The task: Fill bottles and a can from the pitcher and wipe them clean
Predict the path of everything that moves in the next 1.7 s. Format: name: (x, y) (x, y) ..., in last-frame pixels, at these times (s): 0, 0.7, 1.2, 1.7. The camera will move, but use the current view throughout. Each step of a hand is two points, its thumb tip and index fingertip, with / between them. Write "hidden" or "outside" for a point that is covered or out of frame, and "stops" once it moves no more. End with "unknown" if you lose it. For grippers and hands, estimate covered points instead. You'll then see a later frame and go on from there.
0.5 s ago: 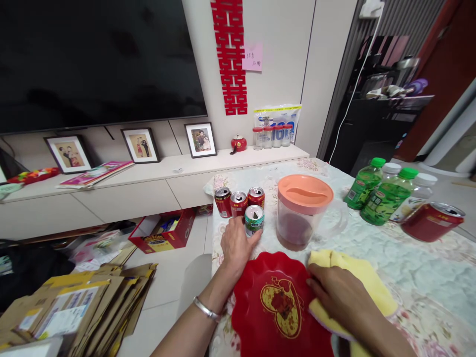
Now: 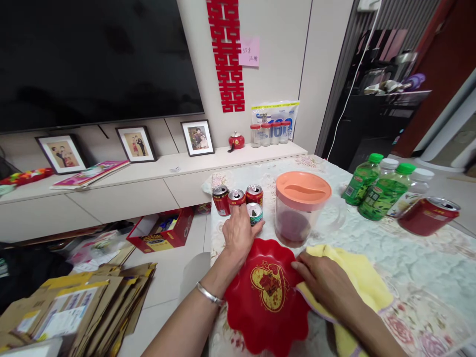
green and silver can: (254, 214) (254, 220) (269, 268) (271, 269)
yellow cloth: (347, 290) (376, 280) stops
left hand: (257, 222)/(247, 211) (259, 227)/(247, 213) (273, 273)/(263, 247) (279, 283)/(266, 255)
right hand: (298, 263)/(303, 277) (367, 252)/(357, 231) (340, 230)/(340, 211) (345, 215)/(330, 219)

